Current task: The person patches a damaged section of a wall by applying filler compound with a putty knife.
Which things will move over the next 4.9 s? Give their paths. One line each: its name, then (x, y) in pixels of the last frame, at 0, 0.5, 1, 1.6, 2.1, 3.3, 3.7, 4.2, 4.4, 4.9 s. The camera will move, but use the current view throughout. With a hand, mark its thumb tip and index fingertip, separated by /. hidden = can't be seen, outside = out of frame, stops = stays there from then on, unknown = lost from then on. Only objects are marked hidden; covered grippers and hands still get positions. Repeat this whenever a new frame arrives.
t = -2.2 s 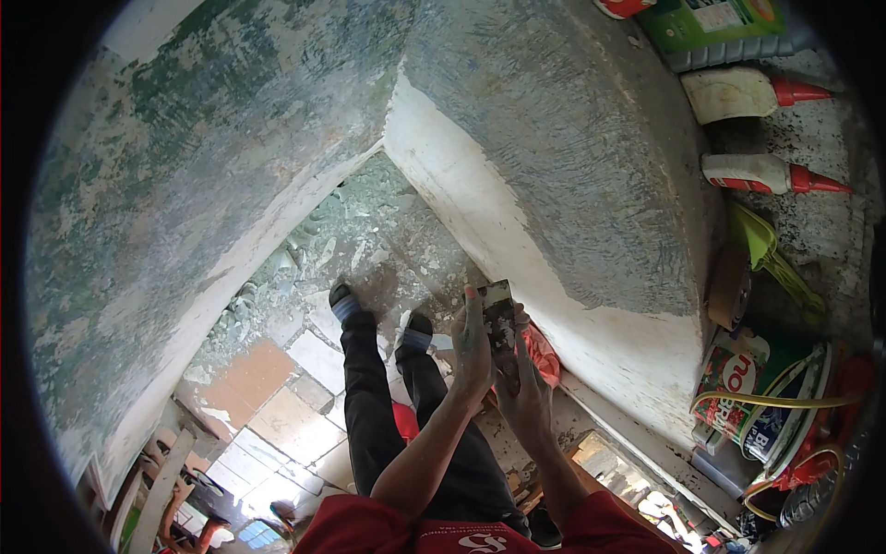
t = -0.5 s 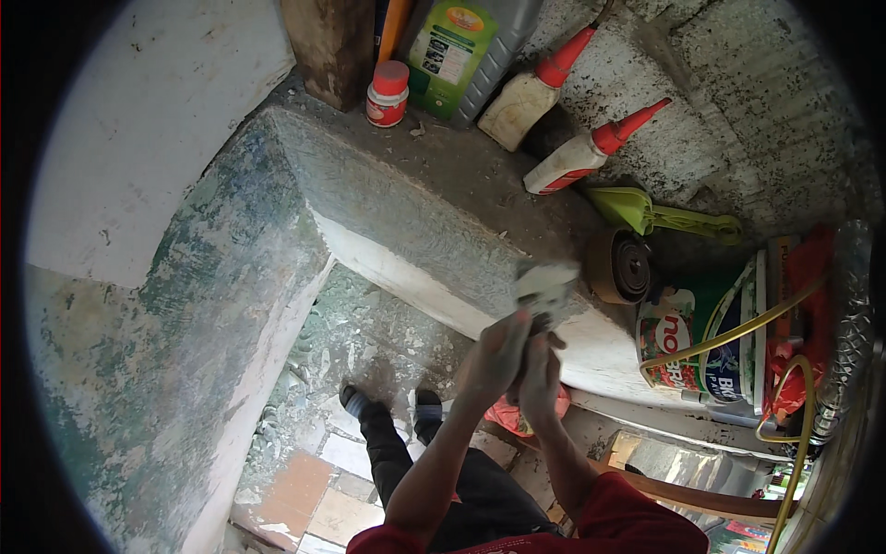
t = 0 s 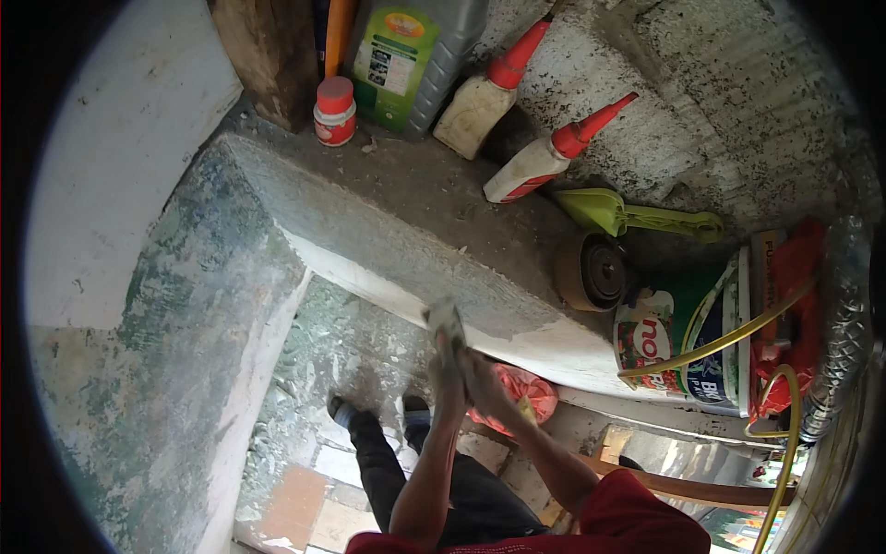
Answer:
metal putty knife: (453, 343) (437, 357) (445, 376) (452, 371) (457, 378) (485, 351) (528, 293) (513, 310) (470, 346) (442, 358)
left hand: (454, 340)/(474, 352) (414, 366)/(433, 343) (421, 359)/(432, 350) (441, 336)/(446, 337) (436, 336)/(445, 346) (447, 316)/(465, 292) (523, 283)/(536, 320) (507, 297)/(524, 324) (472, 340)/(489, 359) (408, 366)/(425, 318)
right hand: (466, 362)/(468, 350) (457, 398)/(465, 357) (444, 421)/(459, 401) (452, 422)/(458, 395) (457, 421)/(464, 392) (482, 369)/(491, 349) (522, 323)/(499, 338) (507, 336)/(498, 324) (479, 371)/(479, 354) (467, 393)/(474, 364)

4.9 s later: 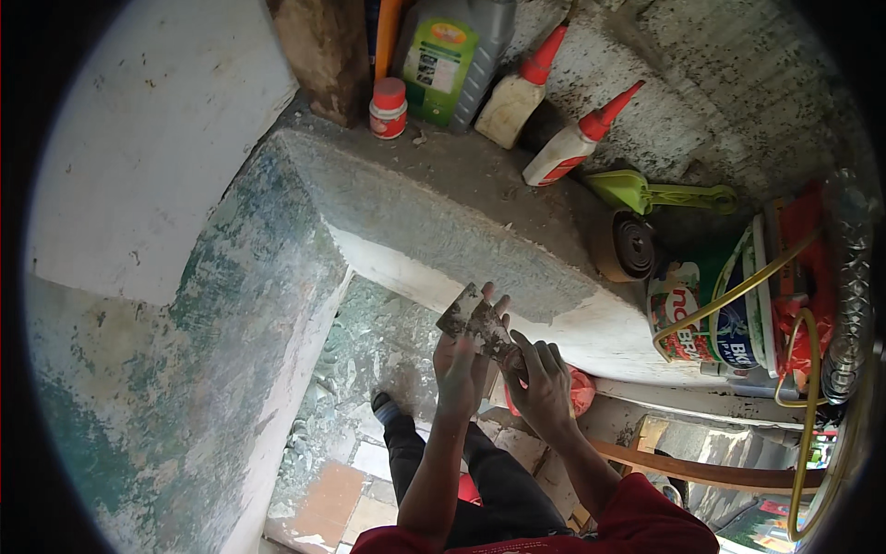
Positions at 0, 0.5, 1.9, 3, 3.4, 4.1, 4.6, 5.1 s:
metal putty knife: (489, 332) (474, 364) (517, 341) (495, 255) (482, 338) (488, 242) (478, 353) (478, 371)
left hand: (460, 334)/(473, 294) (459, 325)/(467, 327) (477, 311)/(485, 283) (479, 239)/(510, 263) (467, 329)/(497, 329) (470, 237)/(496, 262) (452, 330)/(471, 321) (460, 353)/(457, 334)
right hand: (511, 369)/(518, 340) (483, 406)/(496, 396) (523, 382)/(531, 367) (493, 303)/(515, 275) (494, 366)/(506, 345) (484, 298)/(497, 269) (488, 382)/(495, 381) (490, 393)/(493, 407)

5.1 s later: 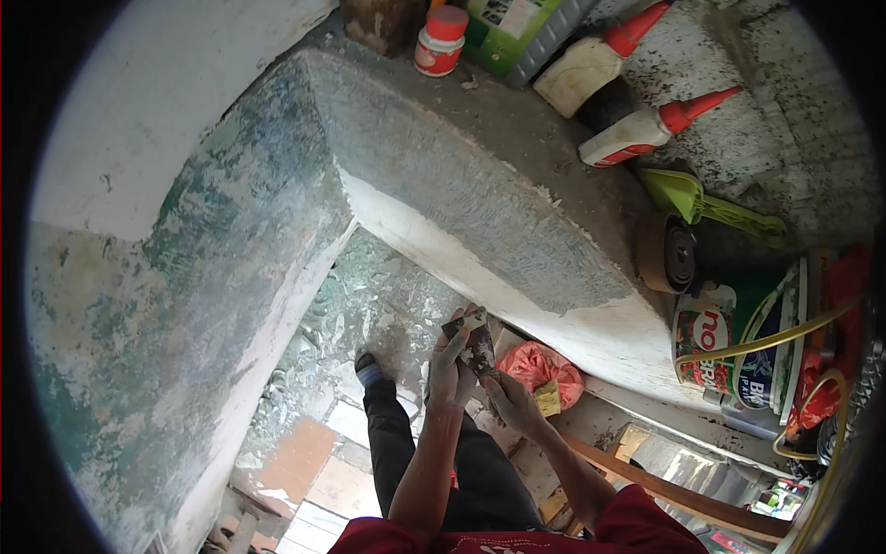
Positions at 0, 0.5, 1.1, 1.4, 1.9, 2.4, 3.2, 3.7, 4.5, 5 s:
metal putty knife: (480, 355) (499, 368) (490, 373) (472, 383) (527, 344) (498, 226) (473, 278) (472, 296) (478, 173) (434, 231)
left hand: (465, 332)/(463, 310) (425, 351)/(425, 339) (443, 348)/(454, 346) (432, 347)/(450, 349) (441, 292)/(470, 276) (478, 213)/(496, 235) (461, 269)/(483, 281) (459, 280)/(473, 307) (465, 162)/(477, 204) (426, 220)/(451, 240)
right hand: (489, 381)/(489, 395) (515, 375)/(503, 400) (522, 382)/(522, 416) (504, 397)/(494, 427) (500, 393)/(508, 383) (478, 276)/(493, 252) (472, 314)/(488, 289) (455, 324)/(478, 302) (443, 231)/(463, 206) (433, 275)/(445, 255)

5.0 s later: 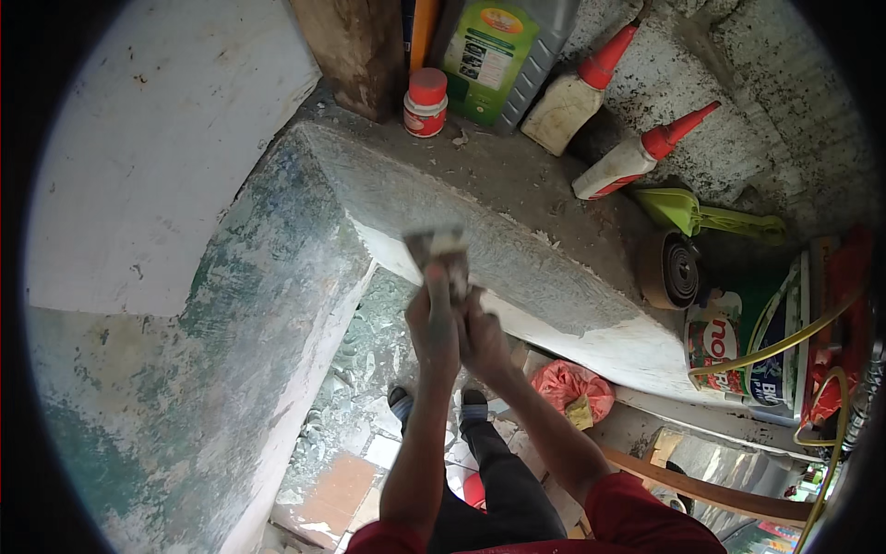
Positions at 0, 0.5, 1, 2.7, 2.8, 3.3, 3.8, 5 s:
metal putty knife: (451, 274) (441, 334) (525, 235) (499, 235) (494, 235) (474, 334) (491, 378) (564, 343)
left hand: (442, 267)/(469, 281) (428, 324)/(451, 330) (502, 228)/(541, 253) (469, 226)/(517, 248) (482, 222)/(521, 253) (444, 320)/(464, 306) (456, 354)/(460, 346) (552, 329)/(573, 337)
right hand: (455, 315)/(465, 294) (458, 364)/(455, 358) (533, 279)/(526, 285) (493, 292)/(488, 284) (506, 274)/(492, 282) (487, 351)/(492, 353) (510, 406)/(509, 407) (565, 358)/(561, 343)

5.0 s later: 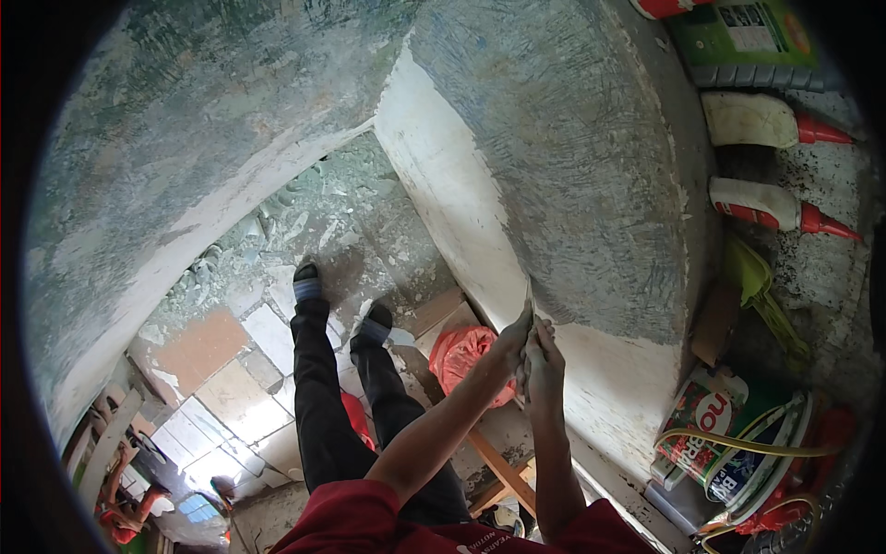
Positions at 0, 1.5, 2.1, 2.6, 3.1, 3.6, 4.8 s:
metal putty knife: (529, 319) (508, 298) (504, 293) (509, 292) (517, 306) (511, 304) (513, 293)
left hand: (521, 296)/(538, 317) (506, 283)/(522, 310) (500, 281)/(512, 307) (505, 281)/(513, 309) (511, 286)/(517, 312) (504, 284)/(520, 312) (503, 272)/(508, 302)
right hand: (527, 335)/(527, 316) (511, 326)/(513, 306) (505, 326)/(508, 304) (506, 328)/(512, 306) (510, 330)/(515, 310) (505, 333)/(512, 311) (496, 319)/(505, 298)

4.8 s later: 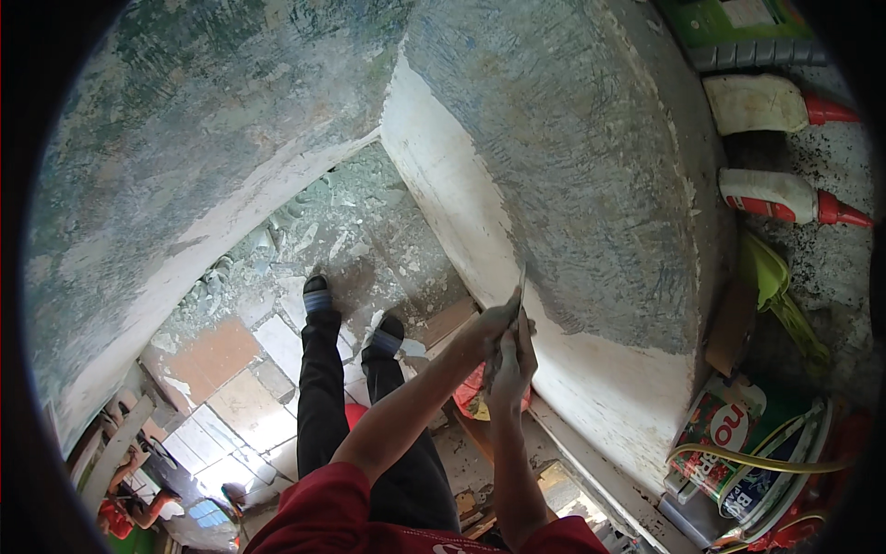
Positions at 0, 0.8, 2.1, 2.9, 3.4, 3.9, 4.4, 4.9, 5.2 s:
metal putty knife: (522, 302) (509, 308) (492, 279) (485, 264) (491, 261) (499, 265) (528, 289) (516, 282) (507, 284)
left hand: (512, 281)/(517, 311) (507, 273)/(521, 302) (502, 261)/(504, 274) (493, 252)/(497, 260) (494, 242)/(495, 251) (502, 251)/(504, 256) (509, 263)/(523, 286) (508, 261)/(519, 292) (518, 269)/(510, 283)
right hand: (504, 330)/(514, 308) (503, 316)/(512, 297) (491, 299)/(481, 300) (490, 270)/(486, 269) (496, 271)/(494, 270) (506, 282)/(501, 278) (543, 300)/(534, 282) (533, 294)/(525, 279) (527, 292)/(520, 279)

